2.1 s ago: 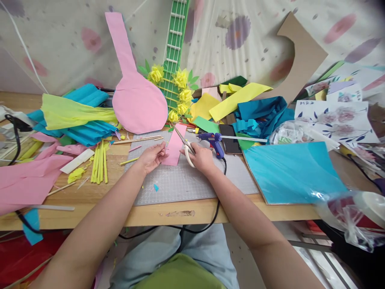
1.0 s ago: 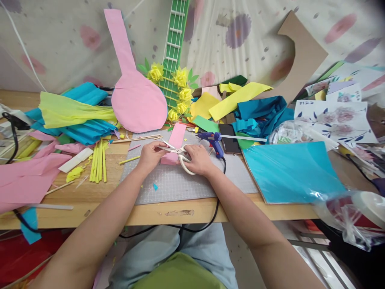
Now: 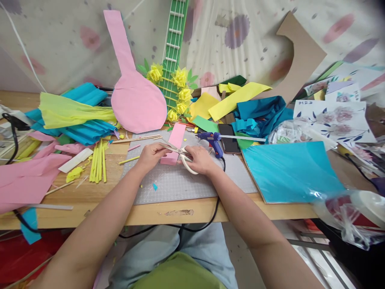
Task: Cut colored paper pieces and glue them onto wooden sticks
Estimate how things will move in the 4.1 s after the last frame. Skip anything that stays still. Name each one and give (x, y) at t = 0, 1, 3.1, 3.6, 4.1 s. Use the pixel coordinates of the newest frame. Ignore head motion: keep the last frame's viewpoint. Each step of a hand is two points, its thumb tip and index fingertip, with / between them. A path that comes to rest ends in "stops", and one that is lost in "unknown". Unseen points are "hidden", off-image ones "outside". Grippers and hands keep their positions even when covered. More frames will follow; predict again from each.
white-handled scissors: (181, 153) (181, 154) (188, 149) stops
short pink-wrapped stick: (168, 149) (169, 148) hidden (131, 142) (129, 140)
right hand: (177, 161)/(186, 157) (179, 162)/(187, 157) (188, 154)/(196, 150) stops

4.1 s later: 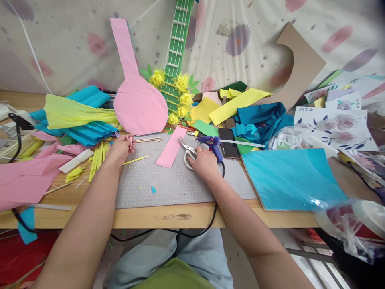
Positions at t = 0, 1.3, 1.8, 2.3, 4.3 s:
short pink-wrapped stick: (130, 142) (130, 139) hidden hidden (140, 153)
yellow-wrapped stick: (135, 160) (135, 160) (135, 160) (136, 158) (123, 148)

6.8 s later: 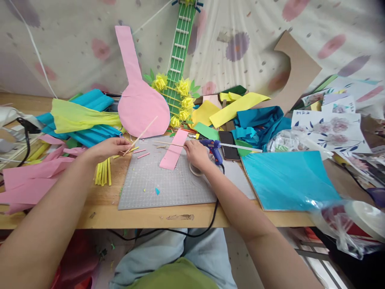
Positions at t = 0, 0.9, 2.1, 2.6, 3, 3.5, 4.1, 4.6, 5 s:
white-handled scissors: (194, 165) (194, 165) (194, 165) (194, 165) (194, 165) (194, 165) (194, 161) (197, 158) (182, 154)
short pink-wrapped stick: (143, 156) (143, 155) (165, 165) (165, 164) (164, 165) (164, 164) (155, 157) (152, 156) (153, 154)
thin wooden stick: (168, 144) (174, 147) (177, 148) (177, 148) (177, 148) (176, 149) (161, 142) (156, 132) (158, 130)
right hand: (184, 146)/(184, 147) (171, 143)/(172, 147) (174, 144)/(176, 150) (173, 145)/(175, 150) (173, 145)/(175, 150) (173, 146)/(175, 150) (190, 157)/(196, 156) (197, 159)/(200, 165) (177, 161)/(184, 152)

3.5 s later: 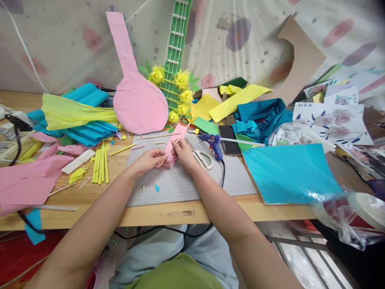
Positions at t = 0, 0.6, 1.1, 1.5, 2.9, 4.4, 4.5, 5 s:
white-handled scissors: (203, 157) (195, 156) (196, 152) (181, 149) (171, 154) (180, 156) (184, 158) (203, 164)
short pink-wrapped stick: (163, 161) (154, 153) (151, 152) (152, 150) (158, 152) (141, 146) (139, 145) (149, 147)
thin wooden stick: (175, 144) (159, 137) (154, 127) (156, 125) (172, 130) (187, 140) stops
left hand: (171, 156)/(167, 158) (159, 146)/(157, 146) (155, 145)/(154, 146) (157, 143)/(155, 145) (163, 148)/(161, 148) (147, 142)/(146, 142) (145, 140)/(144, 140) (142, 143)/(140, 138)
right hand: (172, 141)/(174, 146) (190, 153)/(196, 151) (197, 154)/(201, 160) (176, 157)/(184, 147) (171, 157)/(175, 157) (185, 160)/(187, 158) (189, 163)/(191, 160) (187, 149)/(192, 146)

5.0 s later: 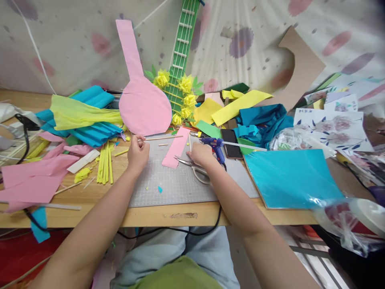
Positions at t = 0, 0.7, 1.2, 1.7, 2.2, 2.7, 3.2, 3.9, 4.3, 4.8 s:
white-handled scissors: (194, 168) (194, 168) (194, 168) (194, 168) (194, 168) (194, 168) (194, 168) (199, 167) (200, 159) (182, 153)
short pink-wrapped stick: (153, 149) (167, 152) (169, 154) (171, 154) (171, 154) (168, 153) (168, 153) (163, 151) (163, 149) hidden
thin wooden stick: (190, 142) (178, 141) (172, 140) (174, 139) (173, 140) (166, 142) (166, 135) (162, 134) (164, 133) (170, 135)
left hand: (146, 144)/(145, 140) (170, 146)/(172, 148) (172, 145)/(171, 146) (175, 146)/(174, 144) (178, 152)/(179, 152) (171, 147)/(173, 147) (173, 148)/(173, 147) (168, 146)/(168, 146) (167, 146)/(167, 146) (168, 149)/(171, 151)
right hand: (190, 151)/(195, 148) (179, 157)/(180, 156) (169, 153)/(172, 156) (169, 156)/(172, 155) (171, 157)/(173, 156) (172, 159)/(170, 155) (171, 157)/(169, 154) (204, 173)/(203, 162) (203, 165)/(202, 162) (177, 164)/(184, 153)

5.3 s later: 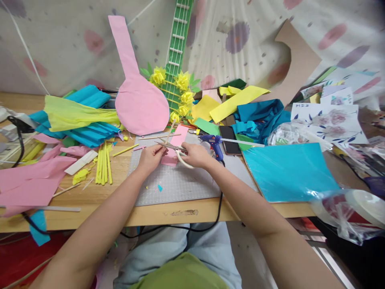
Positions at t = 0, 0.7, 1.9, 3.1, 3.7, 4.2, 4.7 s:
left hand: (166, 149)/(169, 150) (165, 148)/(169, 149) (164, 148)/(168, 154) (167, 149)/(168, 153) (164, 149)/(163, 154) (163, 152)/(158, 155) (161, 149)/(158, 151)

